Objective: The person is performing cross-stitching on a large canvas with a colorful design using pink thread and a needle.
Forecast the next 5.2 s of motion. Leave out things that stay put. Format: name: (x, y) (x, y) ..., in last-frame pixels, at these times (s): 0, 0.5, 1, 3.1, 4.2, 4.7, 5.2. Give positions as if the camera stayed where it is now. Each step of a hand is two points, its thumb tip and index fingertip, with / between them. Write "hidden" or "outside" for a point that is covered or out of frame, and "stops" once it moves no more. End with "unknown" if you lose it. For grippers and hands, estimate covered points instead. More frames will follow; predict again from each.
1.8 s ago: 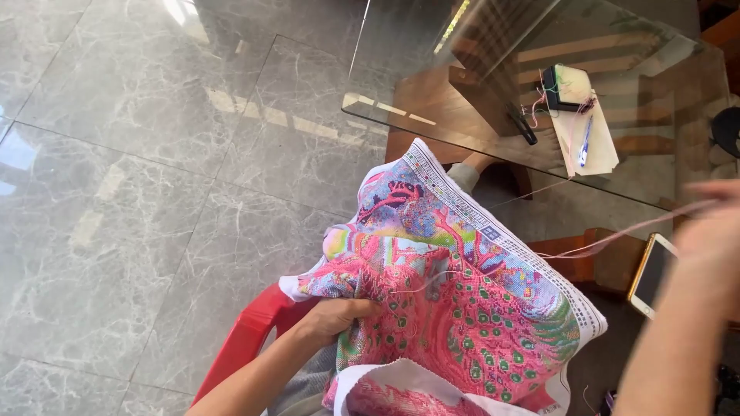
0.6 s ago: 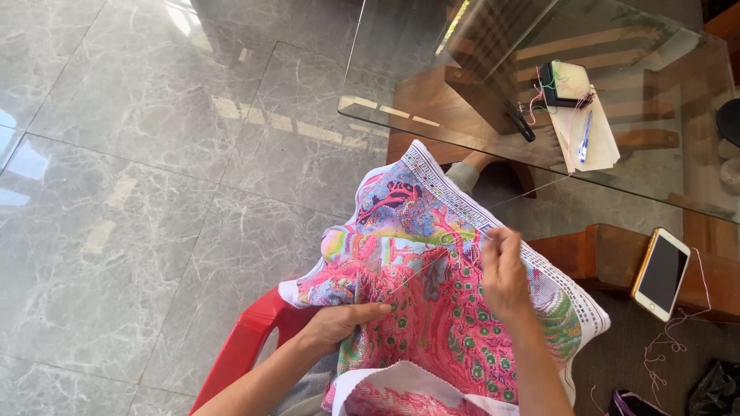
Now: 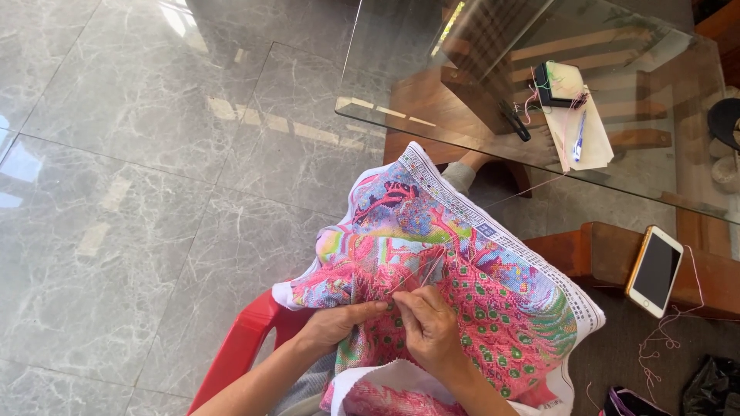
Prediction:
left hand: (385, 306)/(387, 304) (383, 307)/(388, 303) (388, 308)/(397, 299) (395, 313)/(402, 309) (364, 312)/(387, 305) (381, 308)/(394, 301) (394, 304)/(403, 295)
right hand: (399, 304)/(395, 294) (400, 302)/(394, 294) (405, 306)/(398, 297) (413, 311)/(406, 302) (417, 305)/(409, 296) (410, 302)/(402, 299) (408, 306)/(403, 306)

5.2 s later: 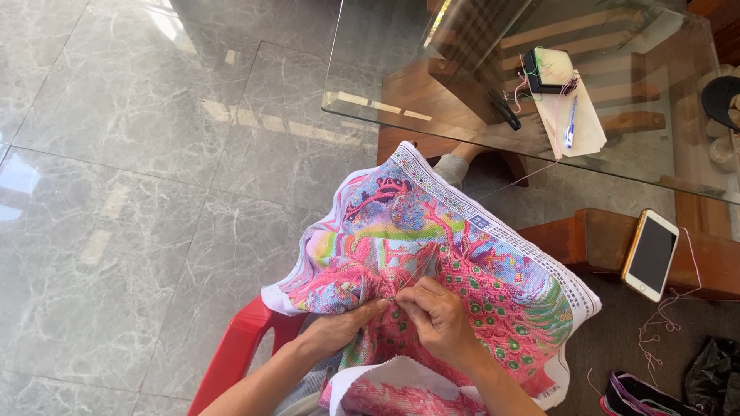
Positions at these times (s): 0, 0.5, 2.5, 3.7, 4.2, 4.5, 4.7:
colorful cross-stitch canvas: (432, 274) (432, 273) (428, 303) (430, 288) (429, 278) stops
left hand: (387, 301)/(396, 291) (389, 301)/(395, 295) (380, 311)/(389, 300) (374, 317)/(385, 303) (376, 305)/(389, 297) (374, 307)/(381, 297) (373, 308)/(380, 298)
right hand: (401, 302)/(395, 302) (400, 302)/(396, 298) (712, 411)/outside (399, 310)/(392, 301) (400, 301)/(395, 297) (397, 300)/(389, 300) (395, 302)/(389, 300)

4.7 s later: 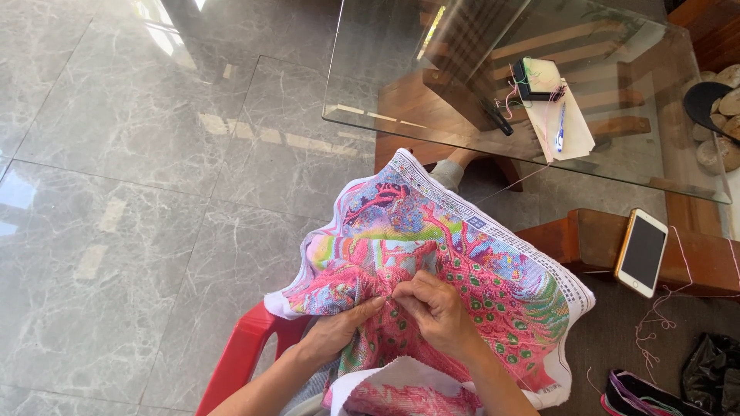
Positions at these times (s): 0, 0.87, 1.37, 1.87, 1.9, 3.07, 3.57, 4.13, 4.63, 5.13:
colorful cross-stitch canvas: (431, 270) (428, 290) (432, 294) (427, 294) (427, 294) (426, 277) (428, 275) (426, 272) (427, 271) (426, 282)
needle with pink thread: (392, 296) (390, 309) (487, 319) (571, 328) (572, 326) (388, 296) (387, 297) (390, 295) (388, 301) (402, 292)
left hand: (377, 305)/(383, 297) (389, 309)/(400, 306) (381, 300)/(380, 298) (384, 299)/(387, 296) (384, 299)/(387, 296) (376, 307)/(382, 302) (374, 309)/(386, 295) (378, 305)/(385, 296) (379, 304)/(379, 301) (389, 313)/(395, 306)
right hand: (398, 298)/(392, 296) (394, 321)/(394, 315) unknown

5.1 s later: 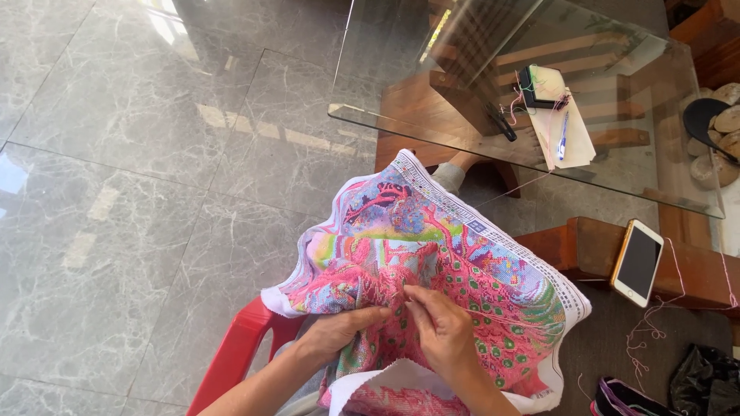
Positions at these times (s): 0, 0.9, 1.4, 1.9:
colorful cross-stitch canvas: (428, 281) (426, 292) (428, 295) (432, 298)
needle with pink thread: (404, 290) (405, 321) (474, 373) outside
right hand: (408, 306)/(405, 290) (436, 361)/(431, 371) unknown

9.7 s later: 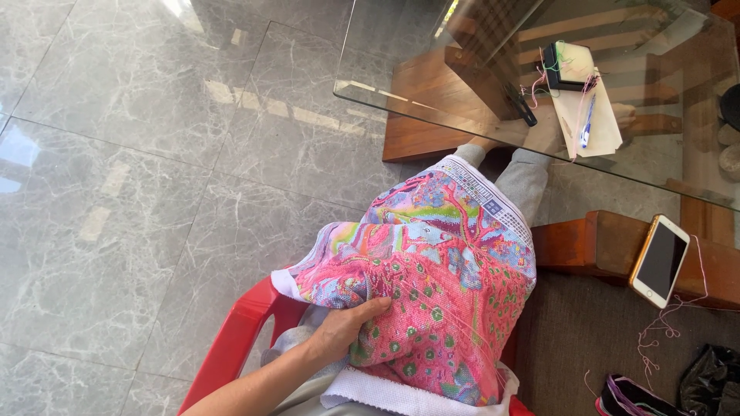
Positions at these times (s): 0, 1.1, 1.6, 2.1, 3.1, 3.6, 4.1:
needle with pink thread: hidden hidden hidden (455, 321) (448, 297) (492, 341) (537, 384)
left hand: (389, 300)/(386, 290) (393, 308)/(395, 296) (393, 308)/(392, 292) (387, 306)/(386, 293) (390, 311)/(386, 309) (391, 310)/(391, 303) (388, 309)/(391, 294)

